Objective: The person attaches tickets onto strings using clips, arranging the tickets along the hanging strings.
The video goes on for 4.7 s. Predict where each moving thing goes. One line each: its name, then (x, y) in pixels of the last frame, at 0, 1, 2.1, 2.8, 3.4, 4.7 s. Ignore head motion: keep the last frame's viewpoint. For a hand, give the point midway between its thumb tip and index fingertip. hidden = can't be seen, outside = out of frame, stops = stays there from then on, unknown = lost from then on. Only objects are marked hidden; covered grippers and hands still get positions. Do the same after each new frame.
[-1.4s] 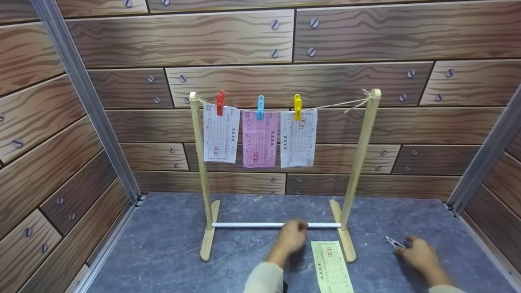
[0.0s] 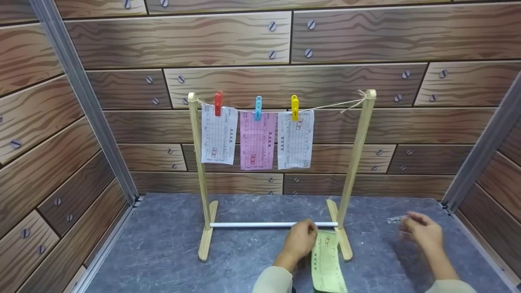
light green paper ticket: (327, 262) (328, 178) (341, 132) (343, 136) (344, 137) (340, 142)
pale gray clothespin: (396, 220) (398, 179) (407, 165) (399, 133) (397, 124) hidden
left hand: (321, 231) (321, 158) (327, 110) (327, 113) stops
right hand: (404, 216) (404, 180) (416, 165) (408, 135) (405, 127) unknown

